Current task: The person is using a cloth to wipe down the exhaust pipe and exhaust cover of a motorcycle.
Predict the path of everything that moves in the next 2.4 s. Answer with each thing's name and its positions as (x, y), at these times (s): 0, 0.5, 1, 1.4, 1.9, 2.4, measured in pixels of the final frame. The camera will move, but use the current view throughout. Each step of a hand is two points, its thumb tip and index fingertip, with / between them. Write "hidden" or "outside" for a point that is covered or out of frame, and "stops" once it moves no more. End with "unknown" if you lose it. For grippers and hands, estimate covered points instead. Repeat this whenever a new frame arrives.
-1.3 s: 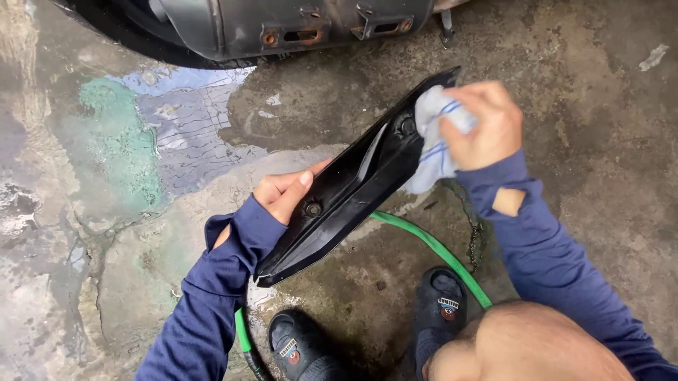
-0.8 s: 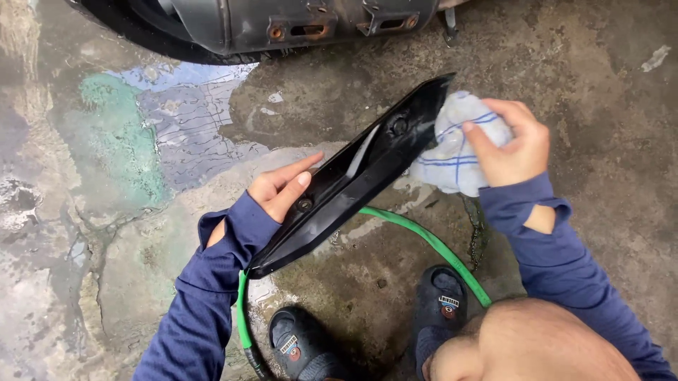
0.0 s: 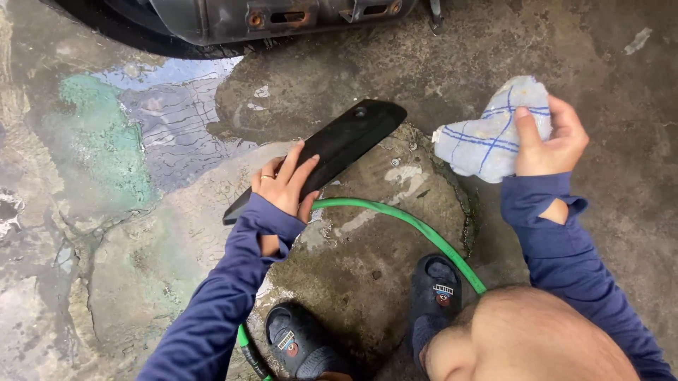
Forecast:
white cloth with blue stripes: (496, 133) (467, 142) (450, 150) (408, 174) (392, 189) (409, 180)
left hand: (315, 195)/(313, 157) (310, 185)/(319, 166) (319, 187)/(316, 160) (373, 206)/(362, 159) (339, 189)/(330, 164) (324, 198)/(308, 154)
right hand: (522, 110)/(535, 97) (492, 118)/(504, 105) (469, 128)/(481, 113) (414, 162)/(425, 141) (403, 173)/(411, 148) (420, 161)/(430, 139)

